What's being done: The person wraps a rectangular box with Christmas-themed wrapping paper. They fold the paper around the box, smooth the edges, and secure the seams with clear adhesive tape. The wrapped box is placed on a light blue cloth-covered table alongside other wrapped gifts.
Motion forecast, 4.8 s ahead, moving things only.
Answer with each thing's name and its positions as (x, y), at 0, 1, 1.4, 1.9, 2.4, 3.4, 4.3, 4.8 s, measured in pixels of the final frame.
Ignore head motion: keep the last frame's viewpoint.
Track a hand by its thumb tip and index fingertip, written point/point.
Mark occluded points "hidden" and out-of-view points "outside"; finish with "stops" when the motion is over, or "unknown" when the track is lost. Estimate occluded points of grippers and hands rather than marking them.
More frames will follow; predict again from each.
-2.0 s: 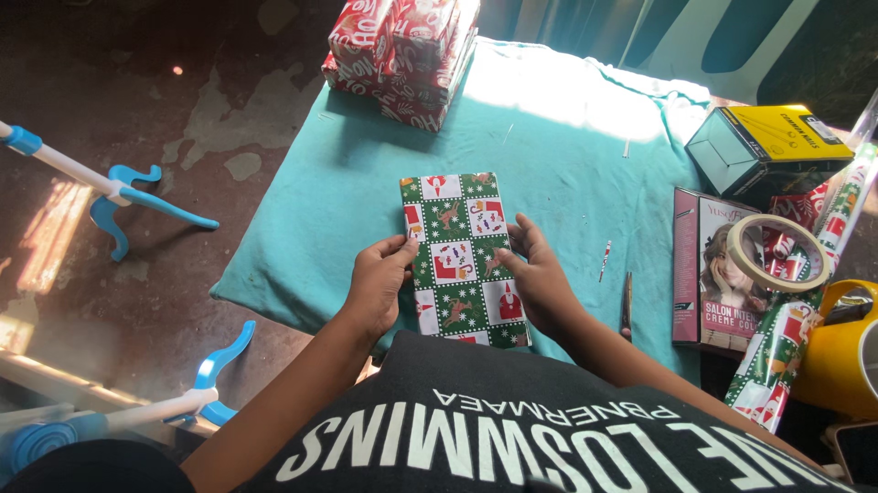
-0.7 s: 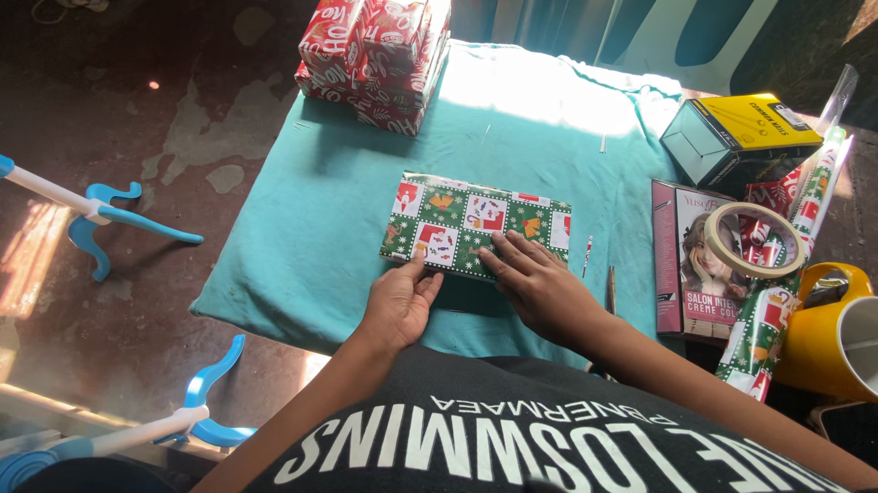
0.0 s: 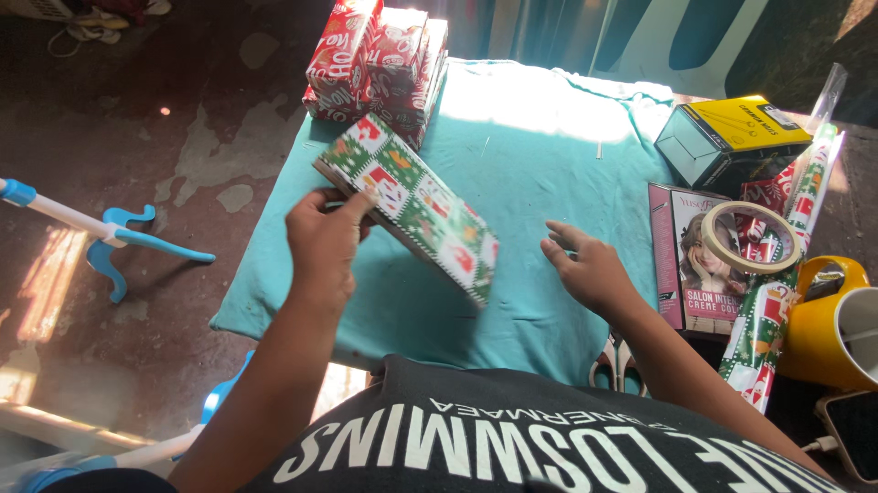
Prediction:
flat box in green Christmas paper: (407, 208) (326, 173) (332, 164) (365, 166) (359, 169) (323, 162) (367, 204) (373, 196)
metal scissors: (616, 359) (588, 319) (565, 311) (507, 279) (514, 289) (473, 250) (371, 243) (371, 243)
left hand: (373, 192)/(359, 194) (322, 218)/(310, 200) (316, 212)/(299, 193) (329, 188)/(322, 180) (330, 188)/(323, 160) (290, 181)/(282, 154) (339, 200)/(337, 195) (356, 184)/(326, 163)
right hand: (545, 244)/(551, 224) (590, 316)/(589, 274) (567, 306)/(567, 264) (523, 284)/(513, 248) (555, 316)/(544, 290) (512, 269)/(515, 236) (420, 191)/(414, 178) (420, 182)/(411, 164)

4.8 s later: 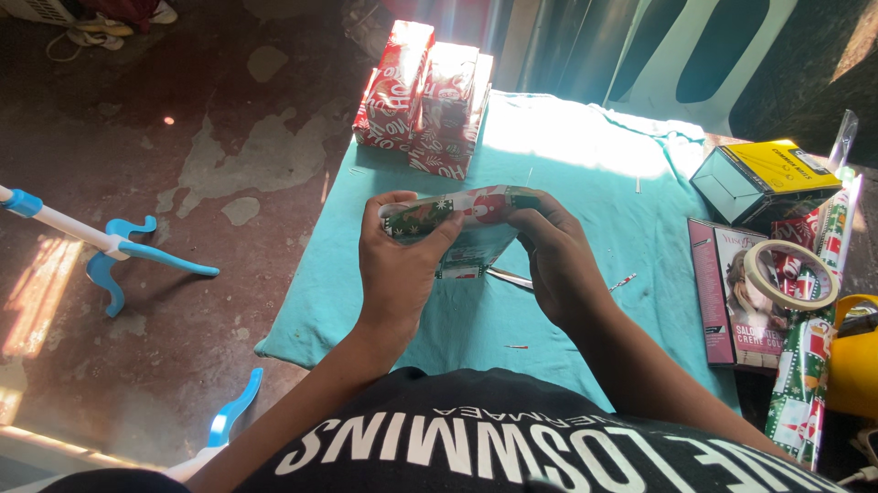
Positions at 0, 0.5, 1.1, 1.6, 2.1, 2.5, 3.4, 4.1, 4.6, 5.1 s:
flat box in green Christmas paper: (464, 229) (463, 221) (474, 221) (432, 224) (426, 223) (403, 191) (434, 220) (451, 237) (453, 225) (456, 222)
left hand: (455, 217)/(418, 194) (458, 205)/(419, 185) (450, 203)/(421, 188) (390, 162)/(380, 146) (325, 185)/(345, 190) (320, 156)/(331, 148) (404, 182)/(376, 165) (419, 209)/(394, 196) (427, 206)/(389, 191) (429, 203)/(389, 191)
right hand: (513, 217)/(497, 198) (483, 207)/(486, 190) (501, 195)/(491, 188) (493, 180)/(473, 173) (538, 258)/(522, 251) (551, 228)/(534, 241) (510, 205)/(497, 175) (508, 209)/(498, 201) (516, 204)/(501, 209) (527, 195)/(523, 207)

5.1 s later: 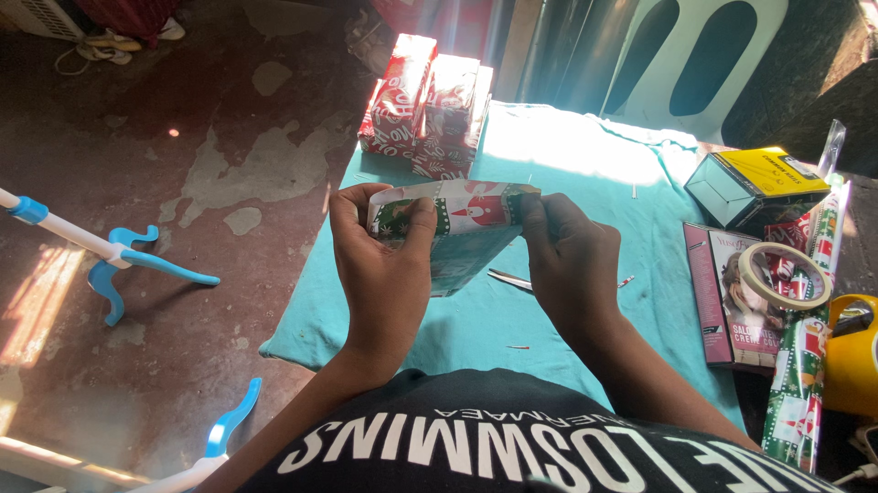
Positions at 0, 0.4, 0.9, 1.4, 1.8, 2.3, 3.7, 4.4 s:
flat box in green Christmas paper: (456, 229) (454, 225) (469, 227) (475, 225) (488, 238) (476, 287) (478, 304) (482, 308)
left hand: (430, 209)/(391, 197) (429, 211)/(390, 197) (445, 220)/(404, 204) (447, 220)/(420, 212) (470, 245)/(477, 241) (490, 259)/(487, 252) (468, 264)/(479, 253) (470, 232)/(472, 222)
right hand: (525, 203)/(521, 215) (521, 215)/(506, 205) (536, 206)/(517, 206) (543, 198)/(519, 201) (545, 181)/(521, 178) (494, 206)/(470, 213) (491, 237)/(467, 234) (482, 234)/(479, 247)

